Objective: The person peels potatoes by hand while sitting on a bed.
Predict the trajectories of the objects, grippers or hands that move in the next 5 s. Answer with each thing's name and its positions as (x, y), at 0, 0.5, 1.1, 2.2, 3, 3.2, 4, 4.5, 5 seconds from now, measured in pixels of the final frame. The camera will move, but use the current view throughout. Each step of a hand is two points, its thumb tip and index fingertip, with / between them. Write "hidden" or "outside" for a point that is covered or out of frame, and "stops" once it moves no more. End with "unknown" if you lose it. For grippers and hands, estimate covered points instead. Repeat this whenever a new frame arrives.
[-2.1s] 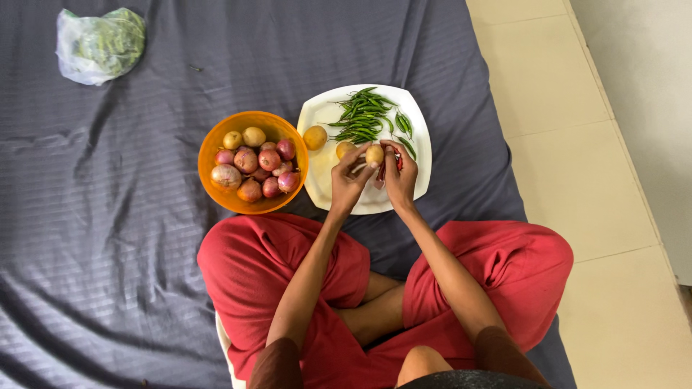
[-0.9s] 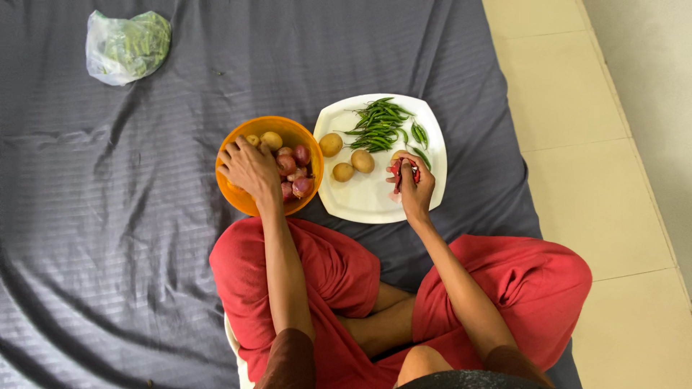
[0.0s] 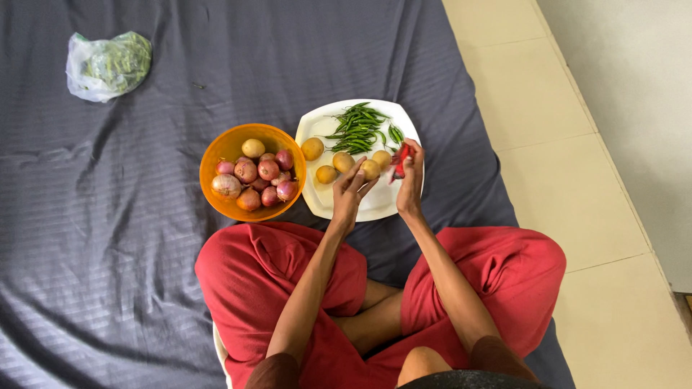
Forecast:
small yellow potato: (370, 170) (364, 162) (368, 169) (370, 177) (363, 165) (362, 164) (355, 158) (367, 171) (357, 154)
red patterned cloth: (401, 162) (372, 162) hidden hidden (369, 185) (367, 187) (362, 178) (374, 182) (361, 170)
left hand: (361, 171)/(365, 158) (364, 169)/(363, 155) (365, 174)/(371, 161) (371, 180)/(377, 167) (356, 171)/(364, 161) (356, 172)/(363, 159) (351, 166)/(354, 152) (360, 178)/(369, 165) (351, 163)/(356, 151)
right hand: (409, 156)/(403, 140) (372, 167)/(368, 148) (372, 174)/(369, 158) (371, 179)/(367, 163) (356, 187)/(363, 168) (357, 187)/(361, 169) (356, 181)/(361, 156) (370, 176)/(376, 151) (360, 175)/(360, 161)

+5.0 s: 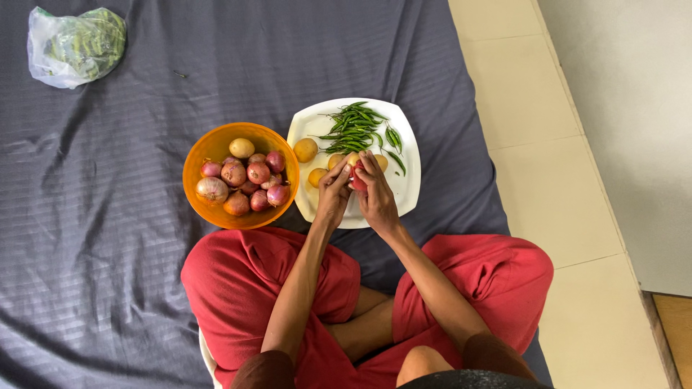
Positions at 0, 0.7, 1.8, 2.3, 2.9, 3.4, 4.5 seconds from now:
small yellow potato: (354, 160) (352, 167) (356, 167) (358, 167) (361, 172) (360, 163) (360, 172)
red patterned cloth: (358, 178) (357, 196) (368, 188) (370, 167) (367, 184) (358, 182) (373, 187)
left hand: (347, 168)/(352, 155) (342, 175)/(345, 161) (349, 176)/(350, 160) (353, 173)/(355, 156) (357, 180)/(362, 163) (350, 169)/(356, 155) (352, 175)/(358, 161)
right hand: (357, 183)/(358, 169) (358, 199)/(351, 186) (364, 195)/(357, 182) (373, 174)/(367, 158) (372, 185)/(365, 172) (364, 186)/(359, 173) (379, 183)/(373, 169)

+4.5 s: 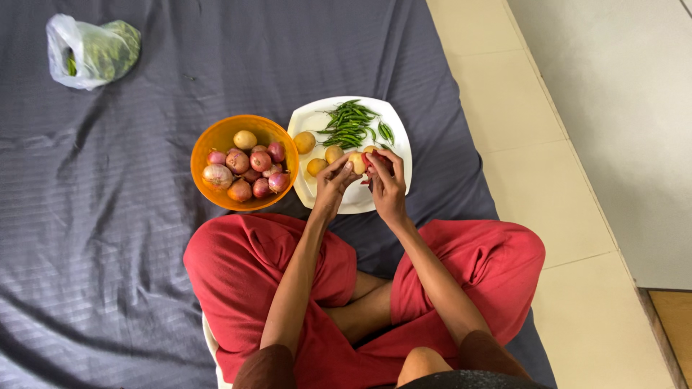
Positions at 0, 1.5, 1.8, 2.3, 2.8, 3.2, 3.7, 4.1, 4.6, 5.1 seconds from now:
small yellow potato: (357, 162) (359, 161) (351, 147) (357, 162) (354, 160) (355, 155) (353, 158) (355, 161) (351, 154) (352, 161)
red patterned cloth: (369, 171) (364, 172) (353, 165) (364, 177) (363, 174) (363, 173) (358, 180) (367, 175) (359, 178) (361, 183)
right hand: (374, 168)/(369, 154) (373, 162)/(369, 147) (352, 167)/(354, 149) (369, 169)/(366, 154) (365, 164)/(366, 148) (366, 157)/(365, 142) (358, 179)/(352, 162) (368, 158)/(366, 144) (361, 161)/(356, 144) (365, 173)/(358, 157)

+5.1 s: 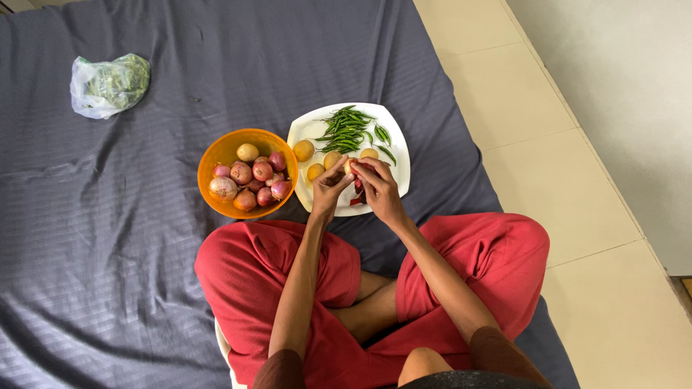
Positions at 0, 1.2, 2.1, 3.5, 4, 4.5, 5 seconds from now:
small yellow potato: (349, 166) (355, 167) (343, 151) (348, 163) stops
left hand: (352, 176)/(346, 156) (355, 175)/(353, 157) (336, 159)/(335, 142) (348, 169)/(346, 152) (345, 165)/(346, 151) (356, 166)/(353, 149) (341, 165)/(343, 153)
right hand: (361, 177)/(352, 162) (369, 170)/(362, 153) (357, 177)/(345, 159) (359, 174)/(354, 158) (368, 165)/(359, 147) (366, 162)/(358, 146) (357, 185)/(345, 171)

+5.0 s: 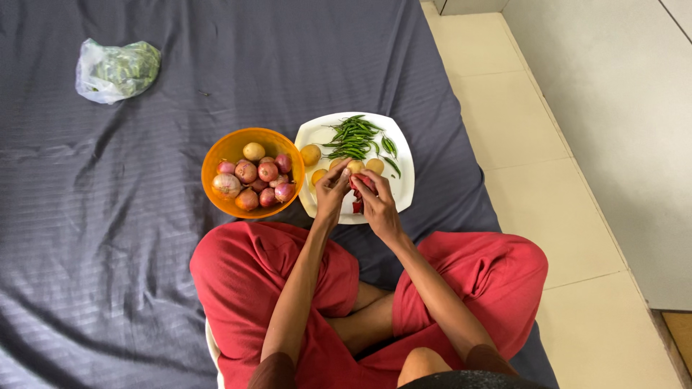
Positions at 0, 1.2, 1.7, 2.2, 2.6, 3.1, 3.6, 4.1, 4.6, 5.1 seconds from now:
small yellow potato: (356, 168) (361, 178) (357, 162) (363, 172) (365, 178) (358, 167) (358, 170) (361, 168) stops
left hand: (347, 171)/(350, 159) (351, 175)/(356, 166) (348, 165)/(351, 156) (365, 182)/(360, 161) (368, 189)/(364, 166) (361, 176)/(355, 158) (351, 176)/(350, 160) (362, 176)/(360, 159) (360, 175)/(359, 162) (355, 174)/(358, 160)
right hand: (362, 191)/(353, 176) (377, 178)/(372, 163) (362, 179)/(352, 167) (376, 174)/(371, 160) (379, 181)/(372, 164) (369, 178)/(360, 161) (376, 181)/(372, 166) (373, 174)/(368, 160) (377, 174)/(373, 158) (369, 184)/(363, 168)

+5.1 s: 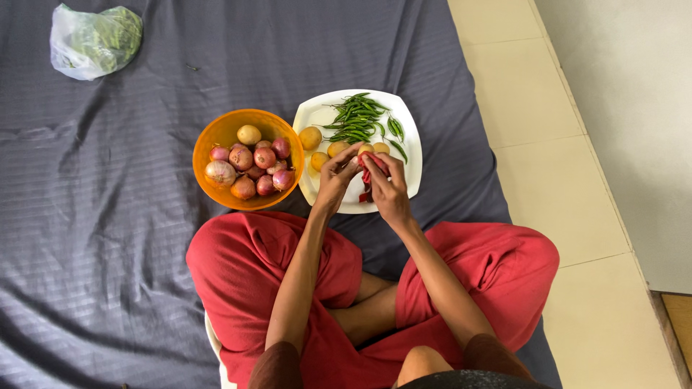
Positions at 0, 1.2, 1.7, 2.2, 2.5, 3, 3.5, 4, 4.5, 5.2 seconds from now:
small yellow potato: (364, 151) (359, 160) (365, 156) (364, 163) (366, 158) (355, 153) (353, 171) (353, 171) (353, 171) hidden
small yellow potato: (249, 134) (249, 134) (249, 134) (249, 134) (249, 134) (249, 134) (249, 134) (249, 134) (351, 155) (363, 151)
red patterned cloth: (368, 178) (371, 179) (373, 171) (368, 187) (369, 182) (367, 184) (394, 174) (384, 167) (380, 172) (375, 165)
left hand: (357, 159)/(360, 143) (350, 158)/(354, 147) (356, 156)/(360, 144) (352, 162)/(357, 154) (366, 166)/(362, 152) (359, 161)/(349, 143) (279, 139)/(278, 131) (259, 134)/(236, 135) (348, 160)/(349, 140) (359, 158)/(361, 142)
right hand: (371, 171)/(365, 155) (377, 164)/(370, 149) (382, 153)/(378, 135) (376, 166)/(372, 151) (379, 162)/(374, 145) (373, 164)/(367, 150) (411, 155)/(409, 140) (398, 148)/(396, 133) (386, 162)/(389, 142) (368, 160)/(374, 138)

